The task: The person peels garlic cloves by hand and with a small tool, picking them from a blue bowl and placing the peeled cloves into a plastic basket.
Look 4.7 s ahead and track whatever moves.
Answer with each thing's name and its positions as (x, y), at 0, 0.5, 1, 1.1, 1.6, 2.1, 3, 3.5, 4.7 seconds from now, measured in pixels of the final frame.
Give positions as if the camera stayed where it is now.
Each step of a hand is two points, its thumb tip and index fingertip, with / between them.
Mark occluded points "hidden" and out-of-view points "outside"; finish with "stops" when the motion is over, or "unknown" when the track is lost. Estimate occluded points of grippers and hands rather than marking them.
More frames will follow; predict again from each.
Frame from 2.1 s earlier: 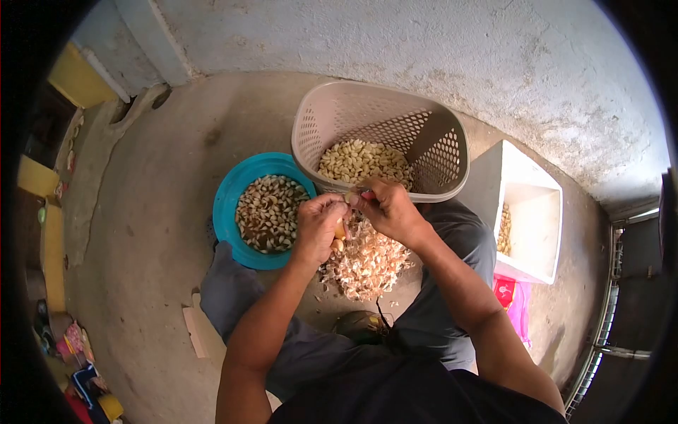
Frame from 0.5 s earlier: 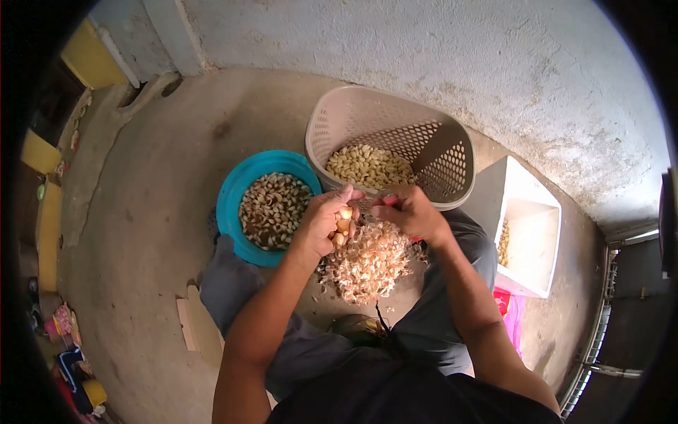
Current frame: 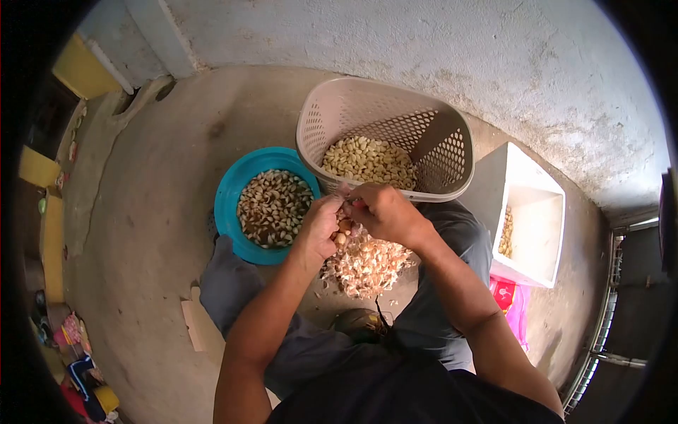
small red knife: (359, 204) (352, 201) (383, 205) (380, 204) (377, 197) hidden hidden hidden (373, 220)
handful of garlic cloves: (342, 228) (337, 229) (337, 227) (335, 224) (334, 226) (332, 223) (330, 222) (325, 224) (333, 227)
garlic clove: hidden hidden (352, 197) (346, 193) (349, 196) (347, 191) (330, 193) (334, 195) (337, 199)
left hand: (340, 186)/(354, 196) (334, 182)/(352, 194) (344, 186)/(352, 195) (337, 184)/(345, 192) (342, 186)/(349, 195) (337, 185)/(346, 190) (320, 186)/(328, 193) (326, 186)/(331, 196) (331, 191)/(337, 196)
right hand: (352, 212)/(357, 201) (348, 210)/(349, 198) (354, 190)/(355, 196) (351, 187)/(353, 190) (354, 200)/(350, 192) (354, 198)/(366, 187) (332, 195)/(345, 194) (336, 200)/(350, 192) (338, 202)/(344, 202)

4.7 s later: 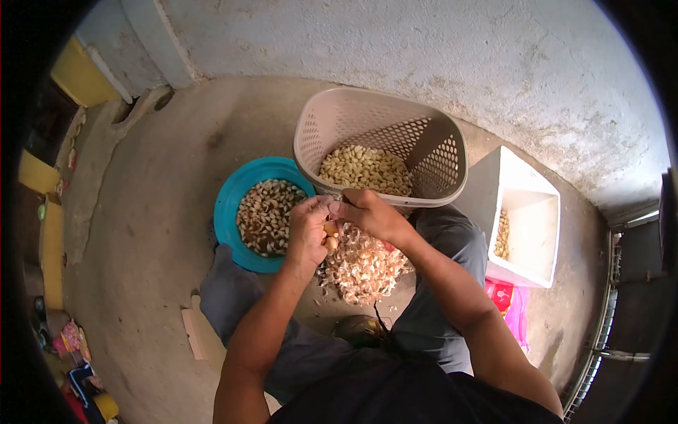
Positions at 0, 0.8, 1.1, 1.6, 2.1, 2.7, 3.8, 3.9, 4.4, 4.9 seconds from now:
small red knife: (369, 225) (381, 210) (362, 200) (364, 197) (375, 214) (370, 218) (376, 215) (381, 211) (353, 210) (349, 210)
handful of garlic cloves: (331, 233) (333, 232) (335, 233) (332, 235) (335, 237) (333, 238) (313, 225) (313, 225) (332, 235) (335, 238)
garlic clove: (334, 206) (346, 203) (347, 202) (351, 201) (345, 204) (343, 205) (348, 194) (351, 192) hidden hidden
left hand: (328, 199)/(334, 203) (335, 195)/(343, 205) (338, 195)/(347, 203) (341, 202)/(347, 205) (341, 205)/(344, 208) (336, 206)/(340, 210) (312, 195)/(315, 196) (317, 195)/(319, 198) (339, 193)/(346, 207) (320, 183)/(354, 200)
right hand: (335, 208)/(340, 208) (357, 203)/(356, 201) (349, 214)/(349, 199) (354, 207)/(367, 199) (347, 204)/(358, 201) (347, 196)/(356, 203) (357, 193)/(350, 190) (361, 190)/(354, 185) (347, 221)/(346, 208) (342, 224)/(335, 202)

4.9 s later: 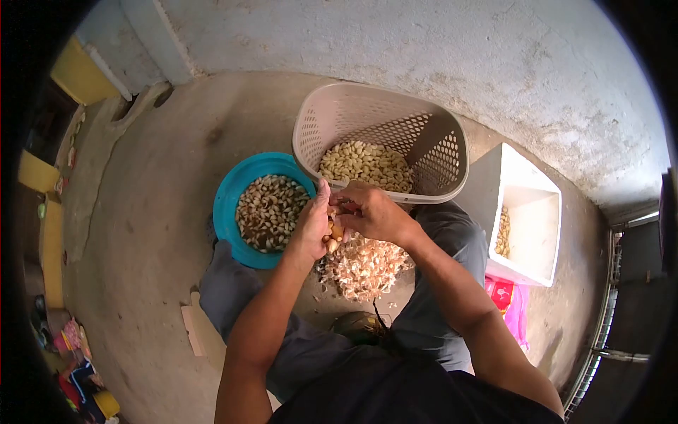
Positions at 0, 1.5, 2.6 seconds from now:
small red knife: (347, 207) (368, 211) (349, 194)
handful of garlic cloves: (334, 234) (322, 226) (320, 223)
left hand: (319, 179)/(353, 197) (324, 193)/(333, 198) (322, 191)/(333, 195)
right hand: (341, 221)/(334, 198) (338, 200)/(338, 194) (335, 204)/(350, 195)

